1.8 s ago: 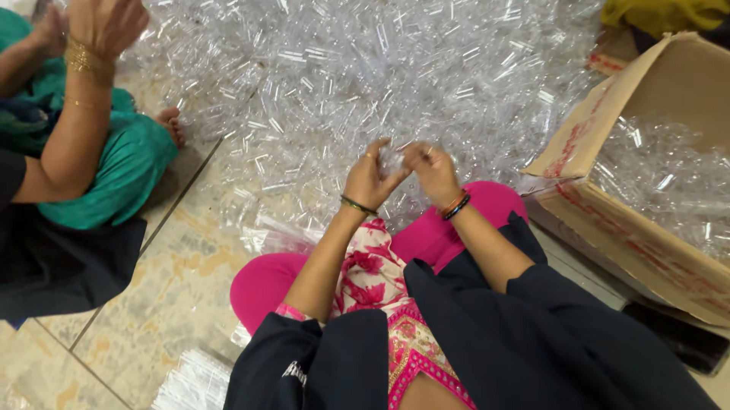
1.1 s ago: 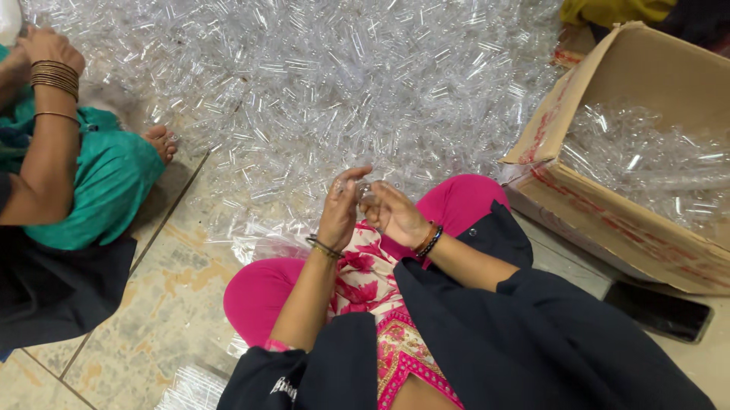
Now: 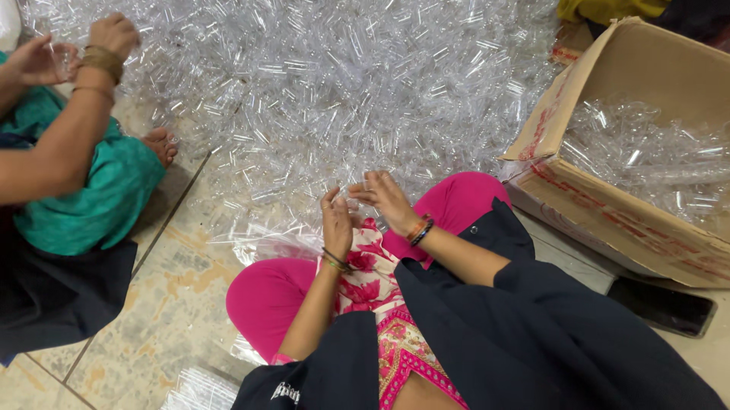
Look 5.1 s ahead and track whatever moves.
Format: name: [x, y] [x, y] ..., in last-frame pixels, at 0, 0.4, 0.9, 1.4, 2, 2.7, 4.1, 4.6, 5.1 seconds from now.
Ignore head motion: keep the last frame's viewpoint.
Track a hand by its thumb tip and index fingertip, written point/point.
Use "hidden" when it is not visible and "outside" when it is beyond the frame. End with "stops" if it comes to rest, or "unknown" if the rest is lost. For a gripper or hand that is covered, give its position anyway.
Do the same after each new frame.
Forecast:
long stack of clear plastic sleeves: [347, 205] [341, 193] [349, 205] hidden hidden [373, 172] [364, 219] [359, 228] [362, 227]
left hand: [339, 199]/[334, 188] [325, 192]/[311, 179] [342, 190]/[354, 184] [378, 219]/[381, 189] [327, 188]/[328, 181] [374, 157]/[375, 151] [357, 198]/[356, 192] [362, 207]/[361, 191] [386, 233]/[354, 189]
right hand: [369, 183]/[363, 183] [345, 195]/[347, 181] [354, 205]/[351, 201] [372, 217]/[366, 195] [340, 63]/[354, 39] [392, 174]/[400, 146] [378, 190]/[390, 178] [390, 184]/[393, 177] [377, 215]/[385, 198]

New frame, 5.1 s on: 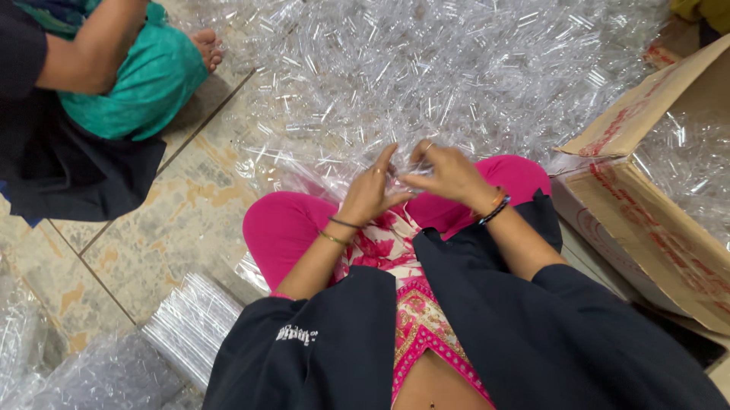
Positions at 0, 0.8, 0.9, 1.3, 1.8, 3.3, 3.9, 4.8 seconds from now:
long stack of clear plastic sleeves: [390, 182] [363, 194] [361, 192] [374, 170] [377, 159] [411, 241] stops
short stack of clear plastic sleeves: hidden hidden hidden hidden hidden [422, 161] [368, 166] [370, 156]
left hand: [410, 195]/[390, 143] [375, 184]/[358, 152] [365, 168]/[355, 149] [372, 149]/[361, 128] [399, 162]/[383, 128] [383, 164]/[389, 154] [369, 137]/[376, 136] [364, 133]/[369, 136]
right hand: [407, 175]/[419, 159] [415, 155]/[423, 139] [411, 148]/[423, 130] [408, 146]/[407, 142] [422, 144]/[433, 127] [399, 179]/[416, 156] [430, 140]/[418, 136] [410, 158]/[422, 138]

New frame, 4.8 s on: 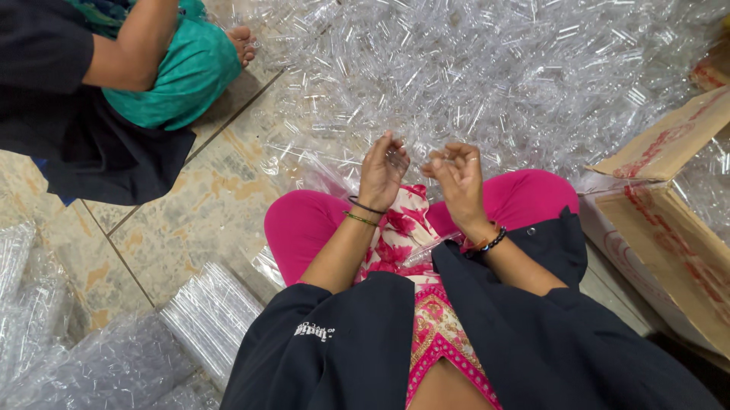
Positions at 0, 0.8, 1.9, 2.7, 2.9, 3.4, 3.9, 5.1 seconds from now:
long stack of clear plastic sleeves: [429, 249] [429, 249] [442, 242] [435, 246] stops
short stack of clear plastic sleeves: [394, 159] [378, 158] hidden hidden hidden hidden hidden hidden
short stack of clear plastic sleeves: hidden hidden hidden hidden [457, 117] [429, 163] [408, 166] [420, 170]
left hand: [390, 136]/[395, 140] [365, 135]/[381, 135] [451, 257]/[453, 212] [449, 211]/[443, 199] [415, 157]/[427, 164] [419, 139]/[437, 135] [407, 147]/[417, 150] [412, 144]/[423, 145]
right hand: [435, 165]/[449, 146] [430, 175]/[436, 157] [453, 243]/[454, 222] [448, 105]/[453, 85] [438, 124]/[451, 102] [439, 155]/[433, 149] [443, 154]/[442, 148] [432, 164]/[429, 157]

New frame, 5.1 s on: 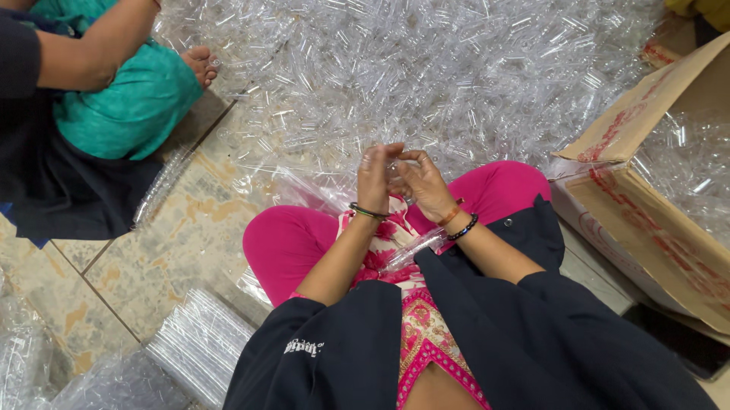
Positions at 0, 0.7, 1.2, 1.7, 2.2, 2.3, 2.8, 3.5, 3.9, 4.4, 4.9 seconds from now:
long stack of clear plastic sleeves: [416, 247] [414, 226] [415, 239] [427, 242] [418, 247] [418, 247] [418, 247] [418, 247] [418, 247] [437, 232] [428, 234]
short stack of clear plastic sleeves: [395, 173] [467, 197] hidden hidden hidden hidden hidden hidden hidden hidden hidden
short stack of clear plastic sleeves: hidden hidden hidden hidden [399, 154] [395, 177] [414, 183] [421, 195] [418, 193] [480, 179] hidden
left hand: [383, 148]/[395, 148] [437, 234]/[434, 205] [402, 267]/[395, 236] [411, 259]/[407, 234] [373, 171]/[387, 173] [385, 157]/[395, 163] [413, 178]/[405, 172] [413, 186]/[416, 182] [406, 186]/[406, 178] [458, 235]/[452, 203] [443, 233]/[443, 196]
right hand: [405, 166]/[402, 159] [465, 200]/[466, 185] [437, 211]/[447, 191] [411, 113]/[411, 100] [394, 161]/[398, 134] [399, 186]/[400, 160] [428, 190]/[430, 171] [436, 213]/[429, 194] [428, 210]/[427, 190] [482, 187]/[488, 168] [452, 206]/[455, 187]

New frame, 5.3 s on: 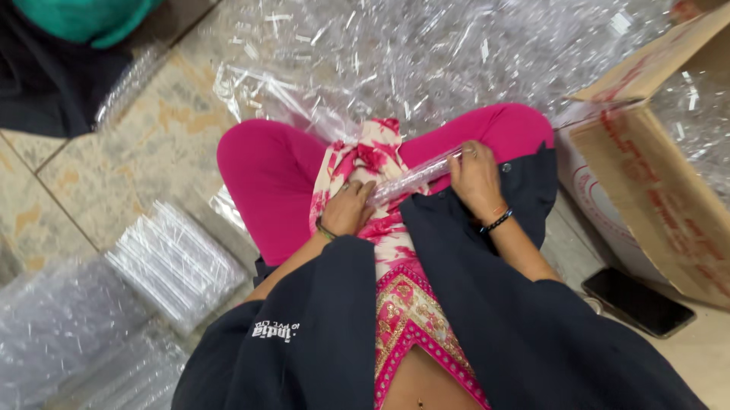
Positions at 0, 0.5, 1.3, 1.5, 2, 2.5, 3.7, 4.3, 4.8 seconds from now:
long stack of clear plastic sleeves: [415, 178] [404, 184] [417, 206] [417, 206] [431, 181] [433, 174] [439, 182] [443, 122] [373, 230]
left hand: [371, 210]/[372, 183] [377, 183]/[371, 159] [408, 131]/[412, 114] [420, 152]/[402, 122] [371, 198]/[366, 172] [357, 159]/[366, 166] [396, 190]/[386, 158] [404, 183]/[393, 141] [299, 138]/[268, 111]
right hand: [448, 154]/[463, 145] [378, 91]/[378, 74] [434, 137]/[415, 130] [449, 131]/[459, 114] [482, 135]/[488, 113] [496, 114]/[508, 90] [424, 163]/[502, 122] [394, 164]/[402, 139] [420, 202]/[409, 179]

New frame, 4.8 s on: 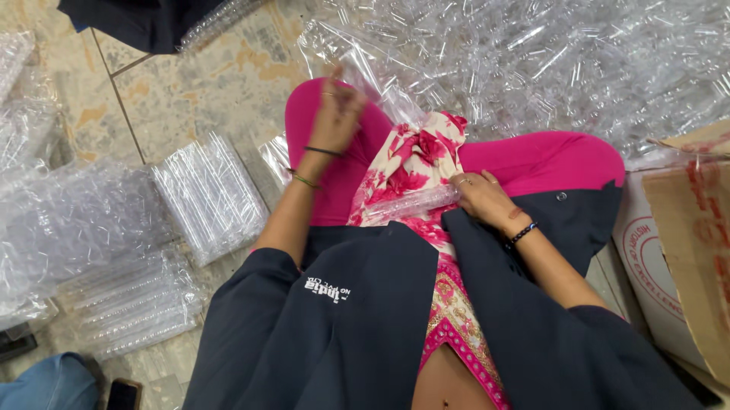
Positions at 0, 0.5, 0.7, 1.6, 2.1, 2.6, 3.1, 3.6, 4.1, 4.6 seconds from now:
clear plastic bag: [367, 77] [391, 106] [379, 92] [453, 76] [500, 94] [485, 98] [452, 114] [451, 115] [444, 146] [443, 127]
left hand: [365, 103]/[344, 70] [411, 133]/[402, 83] [337, 53]/[291, 10] [440, 96]/[432, 83] [376, 77]/[380, 77] [392, 72]/[399, 71] [363, 80]/[361, 94] [382, 92]/[376, 106] [417, 147]/[399, 157] [404, 104]/[399, 100]
right hand: [455, 200]/[451, 175] [452, 137]/[457, 115] [494, 94]/[471, 104] [441, 86]/[451, 69] [658, 81]/[650, 89] [606, 87]/[599, 96] [553, 95]/[553, 102] [550, 91]/[591, 75] [446, 156]/[449, 157] [497, 137]/[502, 132]

